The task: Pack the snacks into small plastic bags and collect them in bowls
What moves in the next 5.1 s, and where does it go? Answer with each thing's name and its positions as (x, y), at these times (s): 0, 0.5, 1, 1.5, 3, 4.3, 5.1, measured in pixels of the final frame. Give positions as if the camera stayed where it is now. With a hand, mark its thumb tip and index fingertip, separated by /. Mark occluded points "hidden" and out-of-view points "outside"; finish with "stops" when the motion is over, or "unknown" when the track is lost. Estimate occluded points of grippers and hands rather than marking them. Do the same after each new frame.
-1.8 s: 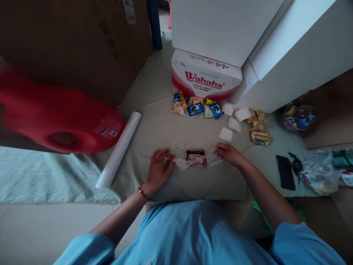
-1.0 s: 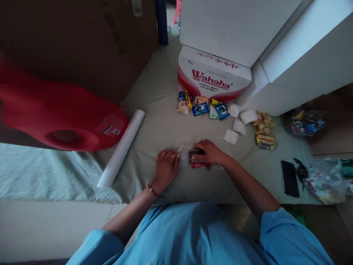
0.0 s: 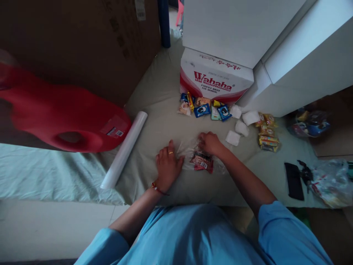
red snack packets: (202, 162) (197, 165) (195, 166) (211, 166) (218, 161) (254, 130) (253, 132)
small clear plastic bag: (200, 158) (193, 163) (197, 168) (212, 167) (219, 162) (254, 129) (253, 132)
left hand: (181, 156)/(172, 141) (180, 155)/(179, 157) (184, 161)/(183, 164) (203, 173)/(207, 163) (200, 167)/(198, 157) (214, 167)/(213, 164) (209, 156)/(206, 154)
right hand: (200, 145)/(198, 140) (198, 166)/(194, 164) (195, 172)/(190, 166) (217, 167)/(215, 158) (224, 157)/(219, 153) (254, 125)/(251, 125) (231, 147)/(231, 146)

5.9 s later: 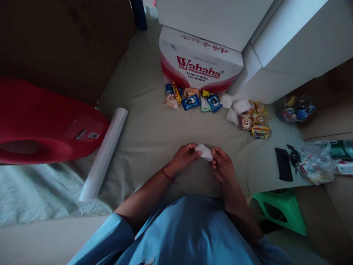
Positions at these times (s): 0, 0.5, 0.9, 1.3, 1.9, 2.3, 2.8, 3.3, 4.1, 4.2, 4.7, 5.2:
small clear plastic bag: (205, 152) (206, 147) (206, 145) (207, 151) (205, 147) (204, 146) (212, 148) (203, 157) (192, 143) (192, 144) (209, 144) (199, 134)
left hand: (203, 152)/(199, 153) (202, 148)/(197, 152) (202, 148)/(196, 144) (203, 152)/(200, 153) (197, 146)/(196, 146) (198, 149)/(193, 149) (184, 133)/(179, 135) (191, 140)/(184, 140) (187, 138)/(186, 142) (188, 138)/(184, 141) (190, 141)/(186, 142) (185, 147)/(187, 141)
right hand: (212, 151)/(212, 152) (218, 149)/(215, 148) (210, 153)/(213, 150) (213, 154)/(215, 152) (236, 142)/(232, 142) (215, 145)/(215, 146) (244, 158)/(245, 157) (212, 154)/(211, 152) (197, 149)/(191, 147) (199, 152)/(193, 149) (212, 150)/(210, 145) (208, 142)/(209, 136)

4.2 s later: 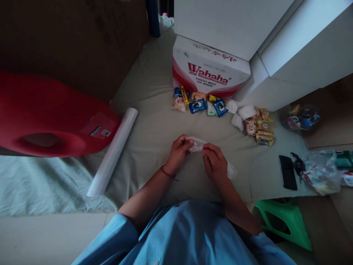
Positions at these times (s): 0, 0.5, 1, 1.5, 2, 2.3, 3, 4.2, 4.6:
small clear plastic bag: (199, 146) (214, 147) (204, 136) (204, 140) (207, 139) (202, 148) (204, 159) (206, 164) (210, 156)
left hand: (195, 140)/(191, 143) (197, 143)/(193, 144) (190, 149)/(192, 143) (200, 153)/(197, 141) (202, 150)/(200, 147) (192, 141)/(190, 144) (204, 147)/(199, 146) (202, 147)/(199, 148) (191, 141)/(187, 143)
right hand: (205, 154)/(199, 151) (218, 153)/(214, 148) (213, 145)/(214, 139) (209, 148)/(206, 149) (205, 151)/(203, 152) (212, 156)/(210, 158) (207, 153)/(206, 151) (210, 159)/(209, 155) (229, 149)/(225, 152)

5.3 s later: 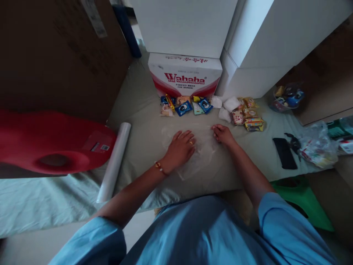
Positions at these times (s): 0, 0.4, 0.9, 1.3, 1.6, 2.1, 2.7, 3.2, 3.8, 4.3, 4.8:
blue snack packet: (183, 108) (183, 108) (183, 108) (183, 108) (183, 108) (184, 107) (194, 142) (190, 144) (190, 144) (190, 144) hidden
blue snack packet: (205, 105) (205, 105) (205, 105) (205, 105) (205, 105) (205, 105) (205, 105) (205, 105) (199, 123) (193, 145) (194, 144)
left hand: (195, 150)/(199, 143) (195, 160)/(194, 144) (180, 151)/(178, 137) (181, 147)/(180, 135) stops
right hand: (212, 126)/(211, 129) (211, 136)/(208, 125) (217, 145)/(214, 138) (209, 161)/(203, 154) (205, 134)/(201, 132) (189, 109)/(186, 105) (200, 149)/(193, 138) (195, 136)/(192, 134) (199, 126)/(200, 121) (199, 150)/(197, 143) (198, 149)/(192, 139)

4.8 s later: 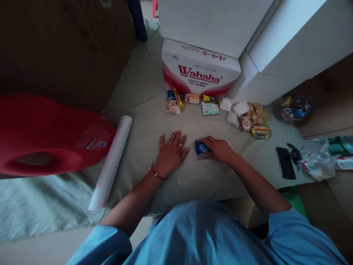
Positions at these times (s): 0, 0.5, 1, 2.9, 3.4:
small clear plastic bag: (203, 160) (203, 160) (205, 153) (201, 147) (205, 144)
left hand: (188, 149)/(187, 136) (184, 163)/(194, 158) (182, 158)/(182, 159) (187, 141)/(183, 141) (201, 151)/(206, 149)
right hand: (205, 152)/(200, 141) (227, 179)/(224, 165) (230, 150)/(227, 152) (202, 155)/(194, 154) (205, 160)/(199, 159)

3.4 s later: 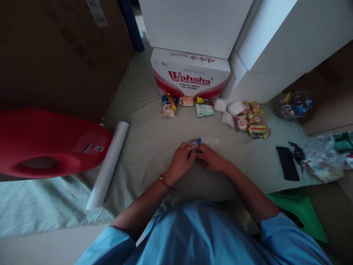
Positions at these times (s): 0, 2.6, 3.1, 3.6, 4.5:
small clear plastic bag: (197, 145) (250, 115) stops
blue snack packet: (196, 144) (250, 115) stops
clear bowl of snacks: (295, 106) (292, 102) (291, 94) (289, 87) (289, 87)
small clear plastic bag: (228, 119) (228, 119) (228, 119) (228, 119) (211, 136)
left hand: (193, 152)/(198, 150) (187, 145)/(190, 147) (189, 143)/(191, 145) (188, 144)/(190, 146) (191, 145)/(192, 144)
right hand: (197, 161)/(192, 160) (295, 104)/(294, 105) unknown

